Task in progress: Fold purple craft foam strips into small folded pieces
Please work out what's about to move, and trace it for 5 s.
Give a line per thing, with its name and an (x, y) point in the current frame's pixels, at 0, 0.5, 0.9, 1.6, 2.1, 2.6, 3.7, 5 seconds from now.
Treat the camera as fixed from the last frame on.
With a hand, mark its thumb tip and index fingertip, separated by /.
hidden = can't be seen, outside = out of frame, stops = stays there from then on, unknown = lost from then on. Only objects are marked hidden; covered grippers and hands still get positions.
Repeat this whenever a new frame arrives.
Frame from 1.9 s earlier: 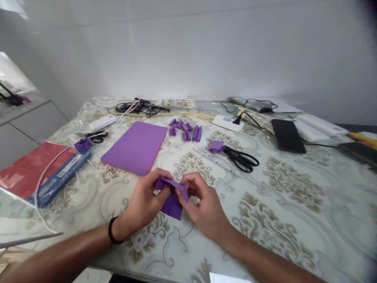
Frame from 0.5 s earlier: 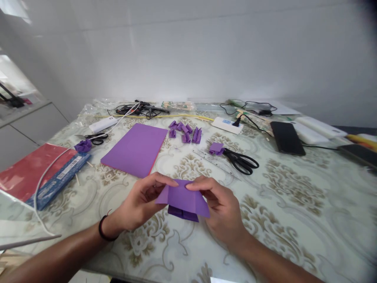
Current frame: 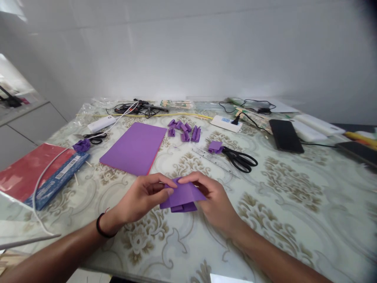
partly folded purple craft sheet: (181, 195) (175, 190) (174, 193) (173, 193) (176, 192) (176, 196) (175, 192) (174, 203)
left hand: (174, 190)/(177, 189) (168, 184)/(171, 178) (171, 183)/(172, 183) (167, 177)/(168, 187) (170, 184)/(173, 179) (170, 184)/(171, 190) (170, 191)/(161, 197) (172, 191)/(160, 202)
right hand: (186, 192)/(178, 184) (182, 182)/(178, 182) (180, 184)/(189, 194) (178, 184)/(189, 195) (181, 180)/(186, 192) (180, 182)/(186, 193) (176, 187)/(191, 195) (174, 190)/(177, 198)

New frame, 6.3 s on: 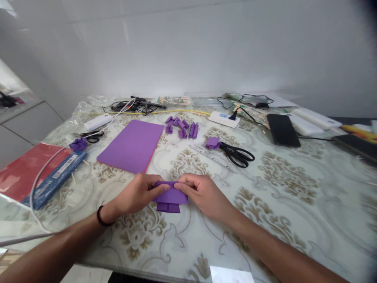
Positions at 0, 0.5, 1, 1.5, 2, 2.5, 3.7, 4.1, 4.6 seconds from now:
partly folded purple craft sheet: (170, 196) (169, 197) (162, 199) (166, 201) (171, 205) (170, 201) (167, 188) (169, 203) (173, 208)
left hand: (168, 185)/(153, 195) (169, 186)/(164, 195) (166, 184)/(166, 193) (170, 188)/(171, 192) (170, 189)/(170, 196) (167, 186)/(163, 193) (167, 188)/(168, 178) (171, 191)/(170, 192) (168, 191)/(169, 192)
right hand: (173, 183)/(178, 193) (175, 186)/(177, 195) (177, 193)/(183, 200) (173, 187)/(177, 196) (171, 188)/(175, 196) (172, 185)/(178, 193) (177, 180)/(182, 189) (172, 192)/(173, 194) (174, 194)/(177, 193)

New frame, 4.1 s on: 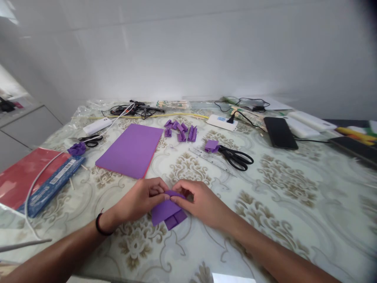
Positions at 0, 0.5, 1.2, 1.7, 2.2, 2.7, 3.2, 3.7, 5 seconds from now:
partly folded purple craft sheet: (168, 209) (172, 214) (180, 206) (178, 200) (177, 200) (173, 202) (175, 208) (174, 204) (173, 213)
left hand: (171, 196)/(169, 197) (168, 196)/(168, 198) (163, 195)/(170, 200) (168, 194)/(165, 185) (170, 190)/(165, 206) (169, 189)/(162, 205) (169, 190)/(157, 206) (169, 192)/(165, 202) (170, 199)/(172, 204)
right hand: (172, 197)/(173, 200) (174, 200)/(177, 198) (181, 193)/(176, 197) (177, 192)/(177, 197) (177, 193)/(175, 188) (175, 197)/(172, 190) (176, 192)/(173, 188) (174, 193)/(176, 193) (175, 198)/(180, 206)

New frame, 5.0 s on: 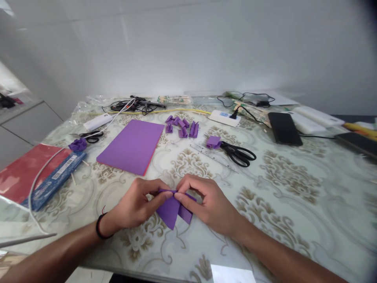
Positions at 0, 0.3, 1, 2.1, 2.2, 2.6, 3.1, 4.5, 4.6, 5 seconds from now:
partly folded purple craft sheet: (174, 208) (171, 210) (168, 191) (171, 182) (172, 181) (176, 181) (177, 176) (181, 173) (179, 175) (171, 175)
left hand: (171, 194)/(173, 199) (169, 194)/(169, 204) (165, 180)/(168, 178) (167, 181)/(171, 177) (166, 181)/(170, 176) (166, 184)/(173, 180) (173, 195)/(170, 188) (170, 185)/(161, 176) (172, 189)/(162, 164) (170, 187)/(165, 171)
right hand: (177, 194)/(181, 201) (172, 198)/(171, 197) (178, 185)/(175, 177) (176, 202)/(170, 165) (175, 203)/(165, 175) (175, 192)/(172, 193) (179, 184)/(181, 190) (180, 179)/(187, 187) (179, 182)/(186, 190) (175, 188)/(184, 164)

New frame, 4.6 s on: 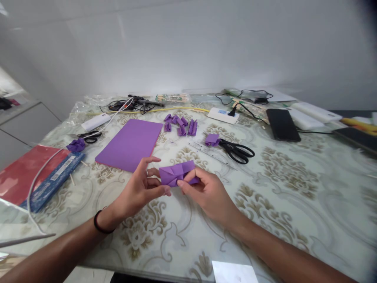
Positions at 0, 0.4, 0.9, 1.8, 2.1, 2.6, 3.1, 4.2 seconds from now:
partly folded purple craft sheet: (178, 174) (170, 174) (164, 182) (170, 193) (168, 194) (164, 193) (164, 191) (168, 196)
left hand: (171, 187)/(161, 163) (168, 186)/(164, 169) (174, 191)/(172, 178) (172, 190)/(173, 193) (172, 191)/(170, 195) (173, 193)/(170, 203) (173, 188)/(166, 200) (168, 184)/(169, 190)
right hand: (178, 181)/(185, 188) (174, 187)/(182, 162) (171, 185)/(177, 194) (171, 189)/(186, 198) (172, 187)/(184, 198) (173, 187)/(179, 198) (174, 186)/(185, 201) (173, 190)/(179, 193)

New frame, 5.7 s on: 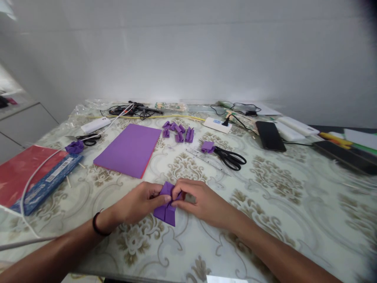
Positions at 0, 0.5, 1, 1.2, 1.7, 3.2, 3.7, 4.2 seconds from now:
partly folded purple craft sheet: (167, 203) (167, 203) (166, 196) (165, 194) (165, 196) (165, 207) (165, 208) (164, 203)
left hand: (172, 198)/(164, 208) (171, 200)/(163, 208) (170, 195)/(170, 200) (170, 192)/(171, 197) (171, 197)/(173, 201) (175, 206)/(183, 211) (177, 207)/(181, 212) (167, 185)/(170, 190)
right hand: (172, 202)/(175, 203) (173, 198)/(175, 200) (173, 193)/(173, 182) (170, 197)/(181, 203) (169, 198)/(179, 206) (173, 192)/(180, 215) (174, 188)/(183, 212) (173, 185)/(181, 206)

